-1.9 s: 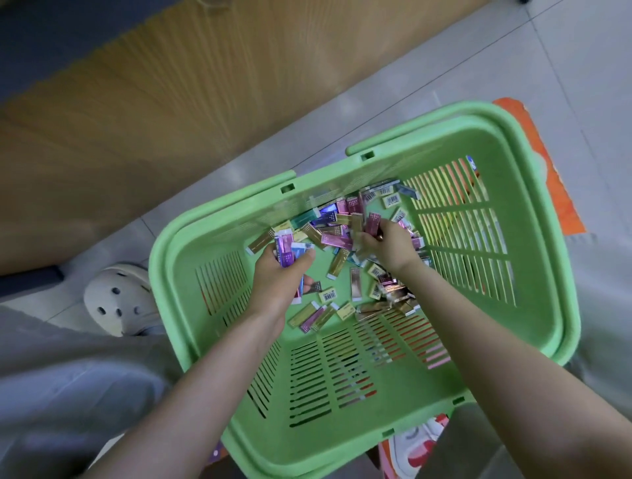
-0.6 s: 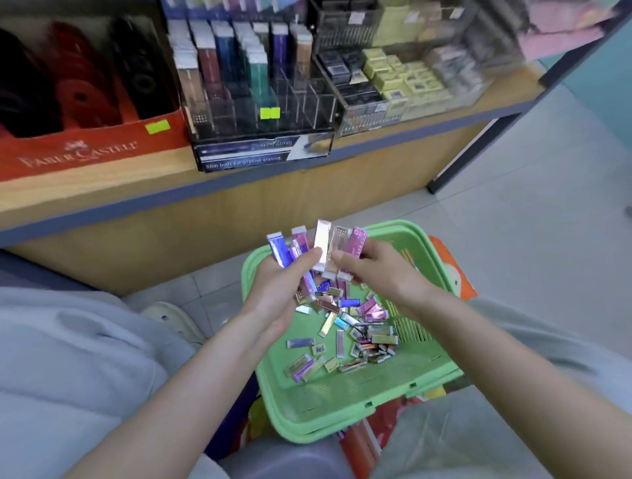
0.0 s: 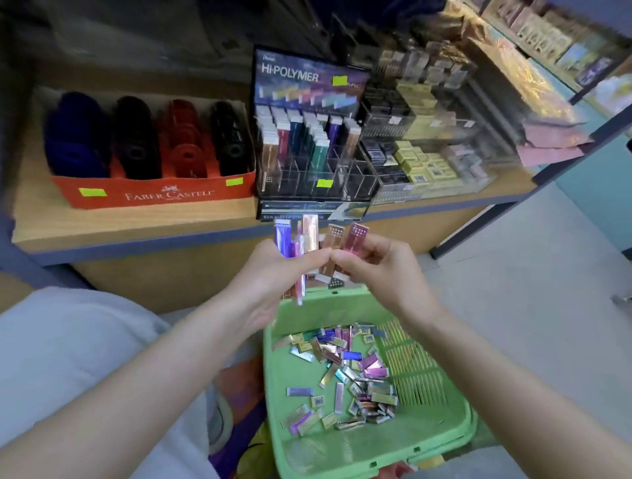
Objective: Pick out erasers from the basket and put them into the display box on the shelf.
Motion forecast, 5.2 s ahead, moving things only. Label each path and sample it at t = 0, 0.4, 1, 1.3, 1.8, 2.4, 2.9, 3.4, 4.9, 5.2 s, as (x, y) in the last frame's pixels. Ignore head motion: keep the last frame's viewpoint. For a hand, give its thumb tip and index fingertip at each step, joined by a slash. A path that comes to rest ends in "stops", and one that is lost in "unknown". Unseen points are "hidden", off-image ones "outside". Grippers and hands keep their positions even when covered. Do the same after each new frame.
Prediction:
bunch of metallic erasers: (295, 247) (253, 194) (223, 181) (223, 181) (216, 184) (247, 187) (256, 182) (257, 180) (258, 183) (269, 185)
pink eraser: (352, 247) (346, 130) (291, 135) (284, 137) stops
dark grey eraser: hidden (297, 214) (268, 199) (269, 195) (263, 193) (308, 190) (367, 127) (346, 123) hidden hidden
rose-gold eraser: (330, 251) (280, 188) (247, 173) (246, 171) (239, 170) (277, 181) (281, 177) (283, 177) (289, 180) (353, 137)
rose-gold eraser: (311, 238) (258, 178) (227, 168) (225, 167) (218, 170) (256, 174) (263, 172) (263, 172) (270, 173) (284, 181)
purple eraser: (283, 239) (228, 183) (197, 174) (197, 176) (190, 179) (226, 179) (234, 174) (235, 173) (243, 175) (255, 177)
left hand: (336, 251)/(325, 250) (285, 189)/(279, 188) (253, 173)/(247, 169) (251, 173)/(246, 171) (245, 173)/(239, 171) (281, 183)/(278, 176) (284, 178)/(279, 170) (285, 176)/(279, 169) (293, 181)/(290, 169) (300, 180)/(298, 174)
right hand: (328, 251)/(327, 250) (335, 125)/(332, 137) (294, 132)/(304, 124) (291, 128)/(286, 123) (283, 118)/(281, 105) (304, 194)/(296, 175) (373, 113)/(371, 110) (356, 111)/(359, 104) (286, 165)/(292, 172) (352, 113)/(345, 123)

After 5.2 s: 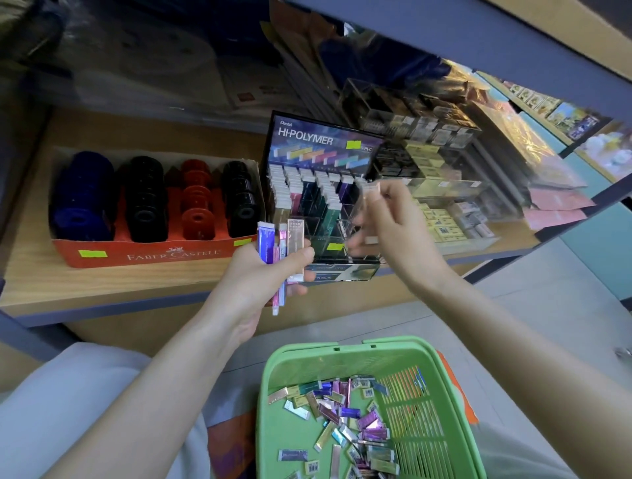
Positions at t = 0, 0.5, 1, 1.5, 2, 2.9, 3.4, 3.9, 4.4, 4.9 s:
bunch of metallic erasers: (279, 253) (285, 254) (282, 251) (284, 255) (287, 255) (278, 249) (273, 246) (246, 235) (258, 243) (256, 252)
rose-gold eraser: (370, 212) (362, 205) (362, 199) (366, 196) (363, 207) (365, 203) (365, 203) hidden hidden hidden
rose-gold eraser: (295, 249) (299, 254) (296, 251) (300, 254) (303, 254) (327, 244) (357, 229) (369, 204) (363, 214) (364, 206)
pink eraser: hidden hidden hidden hidden (291, 238) (290, 234) (290, 233) (264, 221) (279, 233) (304, 241)
purple eraser: (266, 244) (272, 242) (268, 238) (270, 241) (272, 242) (269, 237) (264, 235) (234, 226) (246, 230) (256, 237)
left hand: (313, 249)/(311, 242) (315, 240)/(314, 252) (299, 248)/(309, 245) (302, 249)/(310, 246) (306, 250)/(315, 251) (317, 240)/(308, 241) (301, 231)/(299, 241) (273, 222)/(270, 221) (275, 235)/(283, 227) (300, 240)/(295, 238)
right hand: (369, 186)/(361, 194) (372, 190)/(374, 185) (376, 184)/(370, 167) (377, 179)/(373, 169) (369, 196)/(365, 191) (334, 237)/(339, 231) (348, 230)/(355, 229) (377, 196)/(374, 194) (371, 200)/(380, 188) (304, 244)/(308, 234)

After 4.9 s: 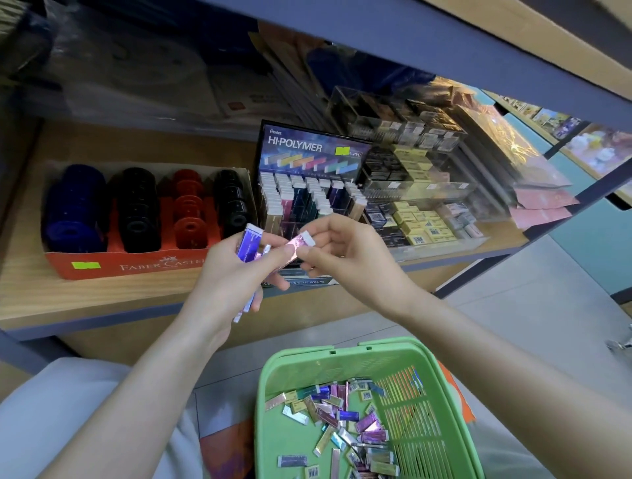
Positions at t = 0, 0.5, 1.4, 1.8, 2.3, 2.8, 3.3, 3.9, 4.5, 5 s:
bunch of metallic erasers: (249, 259) (245, 274) (242, 262) (234, 253) (246, 258) (247, 245) (246, 236) (252, 253) (258, 268) (263, 247)
pink eraser: (295, 247) (300, 198) (289, 207) stops
blue eraser: hidden hidden (257, 255) (266, 254) (305, 244) (307, 196) (306, 203) (299, 203) stops
purple eraser: (249, 244) (241, 264) (225, 243) (231, 243) (246, 242) (250, 233) (250, 226) (281, 245) (342, 203) (342, 189)
pink eraser: hidden hidden (235, 283) hidden hidden hidden hidden hidden (263, 261) (266, 247)
gold eraser: hidden hidden hidden hidden hidden hidden hidden hidden (249, 280) (246, 251)
left hand: (292, 245)/(287, 244) (257, 242)/(263, 258) (256, 236)/(263, 228) (262, 232)/(269, 234) (262, 233)/(262, 248) (255, 231)/(261, 240) (247, 232)/(251, 237) (288, 240)/(277, 241) (275, 250)/(285, 245) (272, 236)/(282, 232)
right hand: (296, 249)/(299, 240) (311, 187)/(313, 186) (293, 189)/(293, 185) (269, 236)/(270, 222) (317, 232)/(320, 231) (311, 182)/(313, 183) (302, 185)/(297, 183) (286, 267)/(286, 263) (349, 189)/(348, 199) (348, 178)/(350, 172)

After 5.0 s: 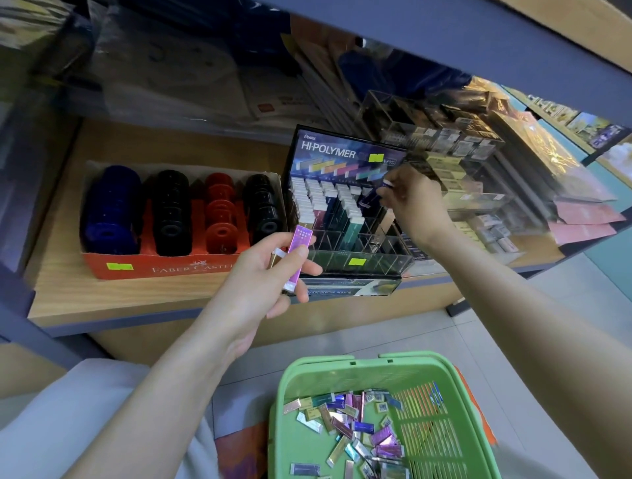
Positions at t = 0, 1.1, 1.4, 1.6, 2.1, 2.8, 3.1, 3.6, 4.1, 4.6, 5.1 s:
bunch of metallic erasers: (294, 257) (298, 260) (297, 259) (297, 257) (315, 257) hidden hidden hidden hidden hidden hidden
pink eraser: (297, 257) (301, 260) (300, 259) (300, 257) (320, 257) (361, 253) (340, 213) (318, 225) stops
gold eraser: (276, 260) (280, 260) (279, 259) (280, 259) (290, 262) (268, 267) (236, 287) (235, 295) (265, 281) (358, 258) (317, 226)
left hand: (304, 246)/(314, 242) (307, 248)/(318, 246) (306, 247)/(318, 244) (307, 246)/(318, 243) (318, 252)/(328, 247) (276, 276)/(271, 263) (253, 281)/(258, 284) (241, 301)/(229, 297) (254, 279)/(246, 265) (295, 228)/(310, 213) (285, 213)/(308, 199)
right hand: (381, 186)/(383, 180) (380, 198)/(378, 193) (388, 192)/(378, 187) (372, 196)/(370, 185) (376, 190)/(369, 180) (355, 259)/(362, 260) (341, 206)/(344, 211) (326, 218)/(322, 202) (288, 267)/(284, 250) (359, 262)/(369, 260) (327, 213)/(322, 206)

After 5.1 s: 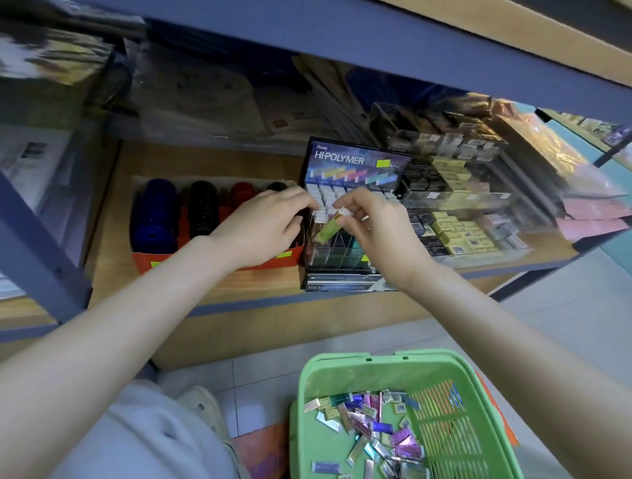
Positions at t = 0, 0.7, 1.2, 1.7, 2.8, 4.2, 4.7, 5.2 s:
gold eraser: (331, 227) (321, 234) stops
bunch of gold, bronze and teal erasers: hidden hidden hidden hidden hidden (356, 422) (373, 397) (381, 389)
left hand: (302, 215)/(322, 203) (263, 231)/(275, 213) (334, 373)/(330, 373) (358, 353)/(350, 351) (372, 407)/(377, 413) (365, 421)/(372, 437) (383, 390)/(390, 390) (405, 367)/(403, 372)
right hand: (340, 214)/(335, 208) (325, 228)/(324, 219) (416, 352)/(414, 346) (388, 440)/(390, 408) (380, 418)/(376, 418) (396, 453)/(402, 452) (381, 404)/(385, 402) (396, 378)/(385, 366)

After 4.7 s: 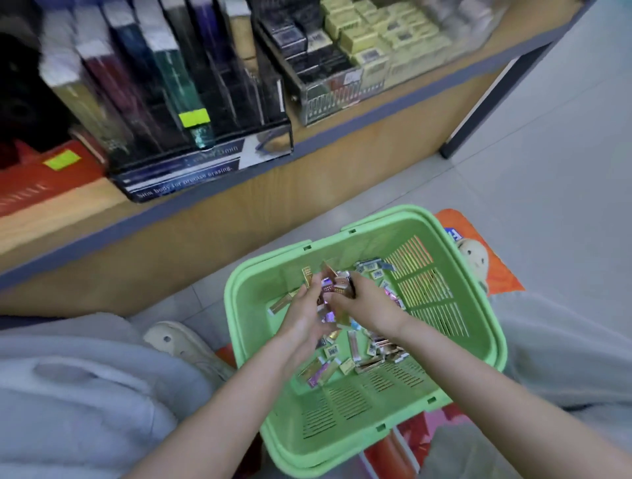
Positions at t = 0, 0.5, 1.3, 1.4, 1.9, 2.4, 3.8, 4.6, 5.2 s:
bunch of gold, bronze and teal erasers: (314, 286) (295, 286) (141, 199) (135, 195) (90, 160) (72, 141) (76, 144) (41, 159) (77, 157)
dark grey eraser: hidden (320, 269) (196, 161) (175, 142) outside outside (186, 11) hidden hidden
rose-gold eraser: hidden hidden (142, 168) (135, 164) (87, 127) (66, 104) (78, 114) (99, 80) outside
left hand: (323, 277)/(334, 272) (313, 254)/(322, 258) (174, 167)/(168, 167) (166, 162)/(160, 161) (117, 121)/(111, 125) (96, 95)/(89, 100) (70, 84)/(80, 84) (62, 84)/(85, 95) (88, 83)/(116, 98)
right hand: (323, 291)/(331, 286) (307, 269)/(298, 258) (199, 169)/(189, 146) (184, 142)/(171, 127) outside outside (189, 15)/outside (98, 49)/(110, 58) outside

